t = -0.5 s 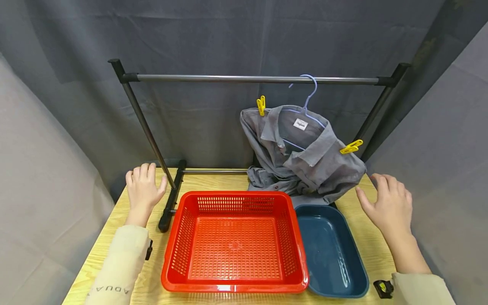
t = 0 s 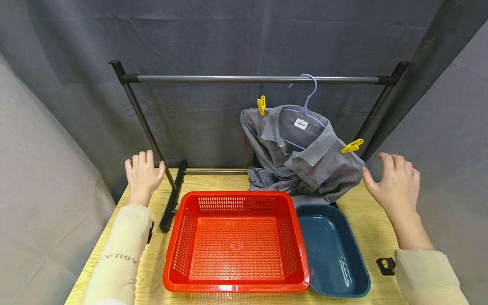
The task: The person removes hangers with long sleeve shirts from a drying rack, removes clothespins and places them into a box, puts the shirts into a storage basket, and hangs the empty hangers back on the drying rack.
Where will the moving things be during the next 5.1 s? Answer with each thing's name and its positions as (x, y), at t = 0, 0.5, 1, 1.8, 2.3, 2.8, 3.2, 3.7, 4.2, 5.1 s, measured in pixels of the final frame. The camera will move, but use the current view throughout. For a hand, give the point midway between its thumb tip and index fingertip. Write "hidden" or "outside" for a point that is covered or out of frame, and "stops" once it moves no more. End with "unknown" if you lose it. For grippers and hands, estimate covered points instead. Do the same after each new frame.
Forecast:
gray long sleeve shirt: (303, 159) (303, 159) (303, 159) (303, 159) (303, 159) (303, 159) (302, 159) (301, 158) (305, 155) (309, 151)
light blue hanger: (304, 111) (304, 111) (304, 111) (304, 111) (304, 111) (304, 111) (304, 112) (303, 110) (309, 105) (321, 100)
yellow clothespin: (352, 147) (352, 147) (352, 147) (352, 147) (352, 147) (352, 147) (351, 151) (351, 149) (357, 146) (369, 150)
yellow clothespin: (262, 105) (262, 105) (262, 105) (262, 105) (262, 105) (262, 105) (262, 106) (261, 105) (267, 98) (275, 91)
left hand: (165, 158) (163, 153) (164, 148) stops
right hand: (376, 164) (374, 158) (365, 157) (353, 157) (352, 158) (353, 159) (355, 158) (356, 157) (362, 154) (375, 154)

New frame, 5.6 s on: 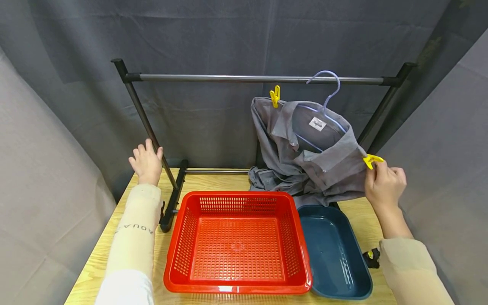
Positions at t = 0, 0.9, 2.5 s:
gray long sleeve shirt: (310, 156) (295, 169) hidden
light blue hanger: (323, 109) (295, 138) hidden
yellow clothespin: (371, 160) (351, 178) hidden
yellow clothespin: (275, 97) (247, 130) hidden
right hand: (379, 165) (360, 178) unknown

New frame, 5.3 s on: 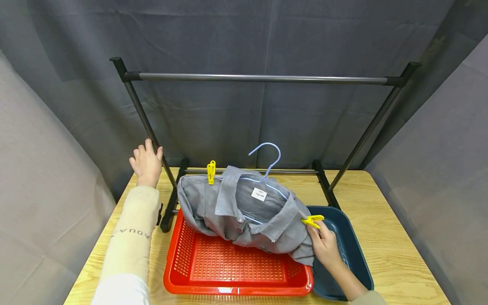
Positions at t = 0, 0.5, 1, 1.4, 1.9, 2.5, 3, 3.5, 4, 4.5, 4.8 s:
light blue hanger: (265, 179) (261, 179) (254, 184) stops
yellow clothespin: (312, 220) (308, 219) (302, 220) (301, 220) (301, 220) (301, 220) (301, 219) (300, 220) (299, 218) stops
yellow clothespin: (211, 172) (209, 174) (204, 182) stops
left hand: (165, 144) (165, 145) (165, 144) (165, 144) (169, 147) (195, 176) (200, 189) stops

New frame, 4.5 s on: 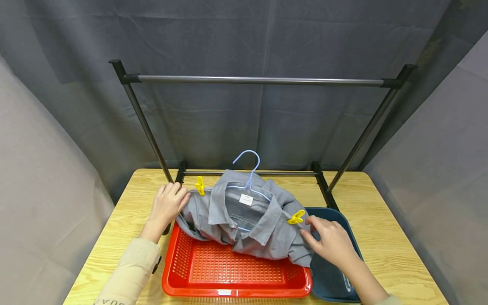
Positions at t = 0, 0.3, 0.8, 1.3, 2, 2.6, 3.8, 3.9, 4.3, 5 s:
yellow clothespin: (297, 218) (297, 218) (297, 218) (295, 218) (294, 219) (296, 218) (324, 209) (324, 211) (323, 219) (319, 231)
right hand: (309, 226) (311, 218) (303, 215) (302, 214) (302, 217) (306, 217) (332, 209) (332, 210) (329, 219) (323, 224)

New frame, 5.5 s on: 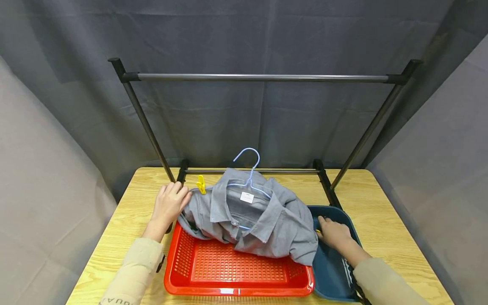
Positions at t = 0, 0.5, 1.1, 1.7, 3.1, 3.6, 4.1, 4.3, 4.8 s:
light blue hanger: (250, 183) (250, 183) (250, 183) (250, 183) (250, 180) (255, 163) (250, 183) stops
right hand: (322, 224) (321, 228) (322, 229) (322, 216) (251, 177) (227, 178) (214, 179) (211, 180) (209, 180)

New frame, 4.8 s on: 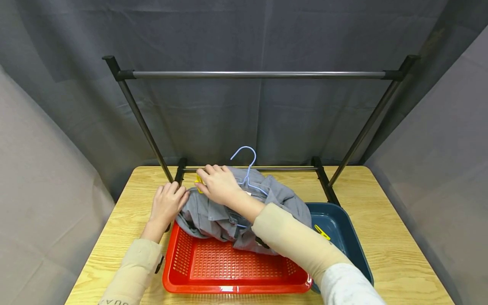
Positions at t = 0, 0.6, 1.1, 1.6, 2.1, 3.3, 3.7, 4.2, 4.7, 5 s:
light blue hanger: (247, 181) (247, 181) (247, 181) (247, 181) (253, 160) (246, 182) stops
yellow clothespin: (199, 182) (199, 183) (199, 181) (204, 177) (224, 179) (290, 184) (310, 195) (320, 214) (317, 228) hidden
right hand: (207, 179) (207, 180) (207, 178) (212, 175) (231, 176) (296, 183) (313, 193) (323, 209) (319, 223) (318, 229)

